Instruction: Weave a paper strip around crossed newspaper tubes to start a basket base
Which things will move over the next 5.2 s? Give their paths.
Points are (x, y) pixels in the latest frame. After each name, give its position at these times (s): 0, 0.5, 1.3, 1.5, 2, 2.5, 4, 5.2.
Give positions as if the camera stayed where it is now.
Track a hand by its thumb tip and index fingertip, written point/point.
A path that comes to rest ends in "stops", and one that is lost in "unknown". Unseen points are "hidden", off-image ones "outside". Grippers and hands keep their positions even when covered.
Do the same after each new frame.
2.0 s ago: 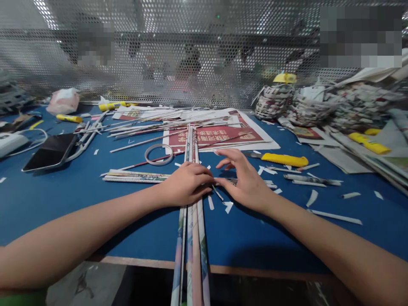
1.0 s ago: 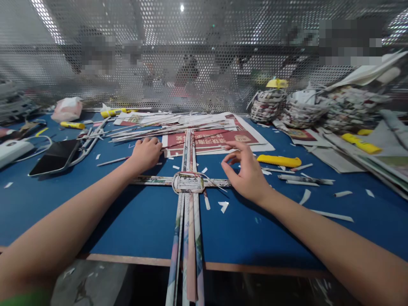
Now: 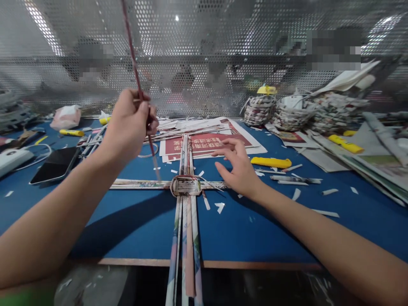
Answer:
long red rolled paper tube: (135, 68) (122, 70) (146, 97) (136, 93) (126, 84) (126, 80) (120, 86) (136, 75)
left hand: (148, 106)/(149, 100) (158, 94)/(155, 92) (183, 122)/(177, 116) (185, 123)/(178, 119) (188, 124)/(180, 121) (190, 126)/(183, 123) (191, 126)/(183, 125) (196, 133)/(191, 128)
right hand: (217, 162)/(212, 157) (195, 157)/(200, 164) (205, 128)/(212, 119) (202, 132)/(209, 124) (201, 135)/(208, 128) (200, 137)/(209, 131) (198, 134)/(202, 144) (205, 146)/(206, 146)

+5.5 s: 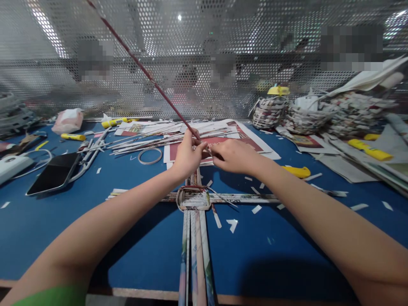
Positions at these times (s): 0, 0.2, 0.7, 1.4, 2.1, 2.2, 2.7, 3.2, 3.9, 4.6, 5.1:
long red rolled paper tube: (147, 74) (143, 76) (139, 76) (132, 91) (122, 102) (122, 102) (111, 103) (111, 99) (110, 95) (111, 92) (108, 103)
left hand: (206, 144)/(199, 138) (205, 144)/(199, 137) (203, 143)/(197, 138) (202, 142)/(195, 137) (198, 139)/(190, 135) (198, 139)/(191, 136) (194, 138)/(187, 135) (195, 137)/(187, 134) (197, 137)/(189, 133) (198, 137)/(190, 133) (189, 134)/(181, 131)
right hand: (215, 157)/(214, 157) (215, 156)/(215, 160) (211, 154)/(216, 160) (213, 153)/(216, 158) (212, 147)/(220, 153) (210, 149)/(220, 153) (210, 147)/(207, 147) (209, 146)/(211, 147) (210, 145)/(211, 146) (211, 146)/(210, 147) (217, 146)/(209, 147)

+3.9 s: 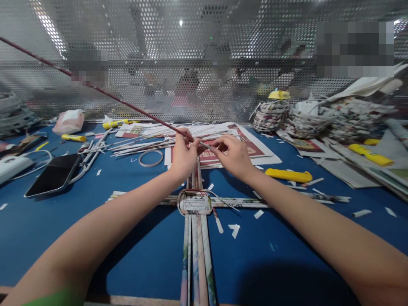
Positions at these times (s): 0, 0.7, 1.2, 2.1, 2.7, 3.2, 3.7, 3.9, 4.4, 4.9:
long red rolled paper tube: (113, 97) (114, 94) (111, 105) (299, 149) (339, 177) (338, 216) (313, 220) (308, 221) (311, 221) (307, 228)
left hand: (199, 140)/(191, 136) (200, 140)/(192, 136) (191, 137)/(182, 134) (207, 146)/(209, 149) (234, 166)/(228, 167) (208, 240)/(224, 218) (208, 236)/(212, 218) (209, 235)/(213, 217) (206, 231)/(216, 221) (206, 229)/(215, 213)
right hand: (212, 148)/(213, 149) (213, 149)/(212, 150) (219, 149)/(211, 150) (207, 163)/(197, 157) (242, 161)/(236, 167) (235, 184)/(233, 186) (224, 195)/(225, 198) (221, 199)/(224, 204) (222, 199)/(224, 204) (222, 210)/(230, 220)

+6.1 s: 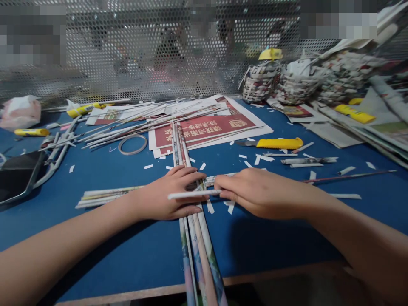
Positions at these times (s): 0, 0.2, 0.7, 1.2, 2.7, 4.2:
long red rolled paper tube: (303, 183) (304, 179) (312, 159) (338, 242) (287, 271) (278, 267)
left hand: (199, 211)/(208, 199) (201, 207)/(208, 193) (203, 210)/(210, 193) (203, 226)/(218, 201) (202, 230)/(212, 201) (202, 230)/(213, 202)
right hand: (224, 197)/(228, 201) (223, 176)/(222, 177) (241, 165)/(212, 156) (269, 216)/(232, 193) (249, 227)/(224, 199) (243, 229)/(218, 200)

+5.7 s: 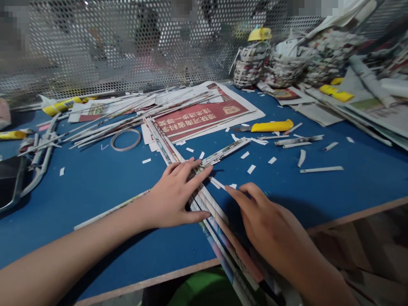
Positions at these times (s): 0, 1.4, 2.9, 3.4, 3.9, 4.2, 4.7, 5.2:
long red rolled paper tube: (287, 242) (295, 253) (281, 239) (246, 209) stops
thin roll of tape: (126, 139) (126, 139) (126, 139) (126, 139) (121, 137) (124, 131) (122, 121) (124, 122)
left hand: (210, 218)/(214, 167) (212, 214)/(216, 173) (215, 220)/(220, 185) (215, 220)/(221, 188) (213, 216)/(220, 186) (178, 164)/(188, 148) (108, 128)/(119, 129) (124, 127)/(130, 127)
right hand: (250, 211)/(226, 193) (244, 212)/(225, 191) (276, 225)/(269, 221) (144, 144)/(130, 141) (130, 141)/(130, 146) (132, 131)/(126, 133) (137, 119)/(131, 119) (135, 125)/(125, 125)

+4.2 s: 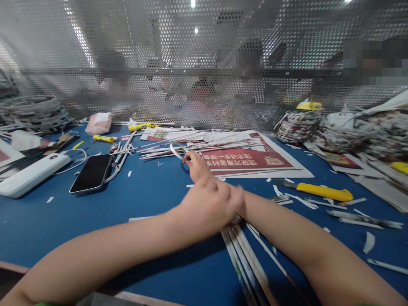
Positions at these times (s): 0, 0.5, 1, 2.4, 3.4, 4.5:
thin roll of tape: (180, 158) (182, 151) (183, 152) (184, 155) (186, 151) (173, 170)
left hand: (231, 204)/(238, 191) (175, 155)/(179, 157) (183, 157)/(185, 157) (182, 161)/(186, 167) (179, 159)/(176, 165) (237, 231)/(241, 198)
right hand: (187, 161)/(182, 161) (194, 153)/(189, 152) (191, 158)/(185, 155) (188, 160)/(186, 161) (194, 154)/(194, 148) (254, 192)/(250, 190)

